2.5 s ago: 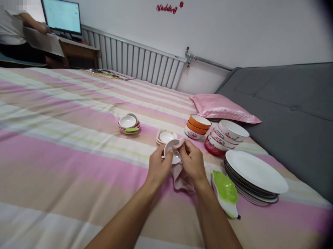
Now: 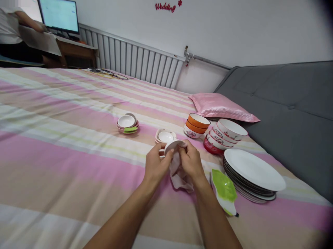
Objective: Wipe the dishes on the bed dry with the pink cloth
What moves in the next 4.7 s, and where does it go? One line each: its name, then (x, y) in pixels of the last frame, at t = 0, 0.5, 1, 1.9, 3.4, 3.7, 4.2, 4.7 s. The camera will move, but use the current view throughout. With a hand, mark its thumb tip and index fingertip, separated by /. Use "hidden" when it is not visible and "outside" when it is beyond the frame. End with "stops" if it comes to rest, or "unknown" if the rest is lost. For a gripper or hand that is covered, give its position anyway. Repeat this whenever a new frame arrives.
small white dish: (174, 147) (171, 154) (172, 146) (171, 154) (170, 154) (169, 152) (172, 143) (174, 142)
left hand: (174, 150)/(172, 147) (168, 153)/(172, 150) (176, 148)/(173, 145) (169, 151)/(170, 150) (167, 151)/(169, 147) (167, 150)/(168, 146) (169, 147)/(168, 142) (174, 150)/(171, 142)

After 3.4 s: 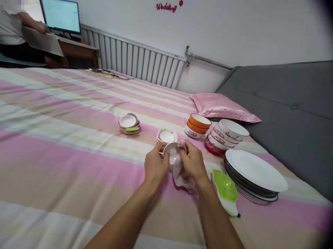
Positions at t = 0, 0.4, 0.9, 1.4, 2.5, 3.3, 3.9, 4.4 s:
small white dish: (172, 154) (171, 152) (173, 143) (176, 142) (175, 144) (160, 146) (168, 151) (173, 158)
pink cloth: (182, 174) (181, 172) (181, 171) (183, 170) (184, 172) (184, 161) (170, 146) (182, 170)
left hand: (169, 151)/(171, 147) (169, 150)/(169, 145) (171, 147)/(170, 142) (175, 150)/(172, 141) (176, 148)/(172, 144) (162, 150)/(163, 148) (174, 159)/(174, 161) (178, 159)/(178, 167)
right hand: (180, 146)/(177, 148) (179, 146)/(177, 149) (181, 143)/(176, 144) (186, 143)/(178, 142) (181, 146)/(179, 146) (188, 138)/(183, 144) (173, 146)/(166, 139) (181, 142)/(170, 148)

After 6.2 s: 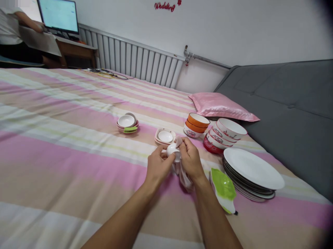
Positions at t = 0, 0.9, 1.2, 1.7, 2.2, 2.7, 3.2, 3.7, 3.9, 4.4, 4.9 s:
small white dish: (174, 151) (175, 150) (175, 145) (169, 139) (175, 144) (178, 146) (170, 140) (175, 143) (177, 145) (180, 150) (177, 146)
left hand: (173, 156)/(174, 151) (181, 154)/(178, 146) (178, 146)/(173, 146) (169, 141)/(168, 147) (178, 148)/(174, 149) (178, 147)/(176, 143) (170, 143)/(168, 145) (178, 148)/(174, 151) (183, 151)/(178, 156) (182, 154)/(176, 148) (177, 149)/(174, 149)
right hand: (180, 142)/(175, 143) (182, 140)/(178, 141) (187, 136)/(181, 141) (178, 139)/(174, 142) (185, 137)/(179, 139) (189, 136)/(180, 136) (178, 142)/(175, 138) (183, 139)/(183, 137) (188, 136)/(185, 139) (192, 136)/(187, 142) (189, 136)/(180, 138)

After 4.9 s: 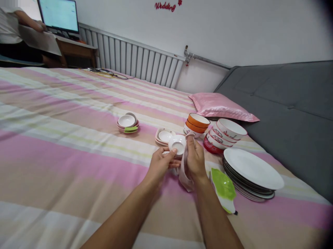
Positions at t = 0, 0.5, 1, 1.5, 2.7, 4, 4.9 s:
small white dish: (177, 146) (180, 149) (182, 153) (179, 146) (179, 148) (177, 149) (183, 154)
left hand: (178, 149)/(175, 149) (186, 153)/(181, 157) (185, 154)/(179, 145) (182, 149)/(176, 153) (184, 150)/(177, 155) (178, 146)/(176, 159) (184, 153)/(179, 148)
right hand: (190, 136)/(181, 139) (195, 137)/(187, 141) (193, 136)/(185, 140) (190, 139)/(182, 134) (192, 138)/(183, 135) (188, 140)/(181, 133) (197, 136)/(189, 138)

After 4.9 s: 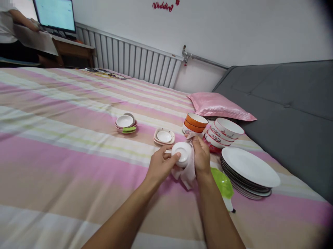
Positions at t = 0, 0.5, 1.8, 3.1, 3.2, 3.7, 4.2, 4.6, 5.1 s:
small white dish: (181, 154) (178, 148) (177, 149) (180, 151) (181, 151) (183, 154) (171, 146) (171, 144) (177, 149)
pink cloth: (188, 171) (183, 172) (180, 172) (185, 174) (186, 174) (189, 172) (183, 162) (183, 160) (186, 167)
left hand: (182, 153)/(177, 148) (180, 150)/(175, 158) (184, 152)/(184, 171) (185, 154)/(177, 157) (187, 155)/(179, 158) (186, 154)/(180, 155) (171, 147)/(171, 152) (175, 146)/(172, 149) (186, 154)/(184, 159)
right hand: (195, 136)/(186, 138) (190, 139)/(183, 135) (185, 140)/(180, 138) (195, 138)/(189, 136) (198, 138)/(190, 137) (202, 135)/(191, 137) (184, 144)/(180, 131) (182, 142)/(182, 129) (187, 136)/(184, 138)

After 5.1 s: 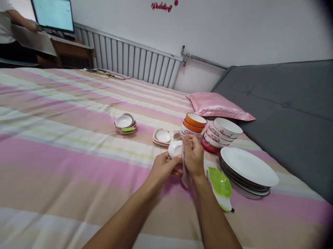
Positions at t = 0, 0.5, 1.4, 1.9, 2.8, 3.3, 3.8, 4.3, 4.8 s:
small white dish: (176, 149) (180, 154) (179, 155) (172, 151) (178, 150) (178, 146) (170, 142) (173, 144) (181, 155)
pink cloth: (185, 167) (189, 168) (189, 169) (189, 160) (184, 171) (182, 171) (182, 161) (183, 167) (185, 174)
left hand: (185, 154)/(182, 159) (188, 158)/(186, 164) (173, 150)/(181, 153) (171, 146)/(174, 147) (172, 156)/(177, 158) (185, 161)/(173, 135) (175, 148)/(169, 134) (180, 154)/(171, 133) (188, 167)/(184, 141)
right hand: (186, 137)/(183, 138) (191, 135)/(188, 143) (192, 135)/(188, 139) (198, 134)/(195, 134) (179, 147)/(183, 140) (179, 143)/(183, 137) (187, 136)/(186, 134) (186, 136)/(181, 135) (182, 139)/(180, 139)

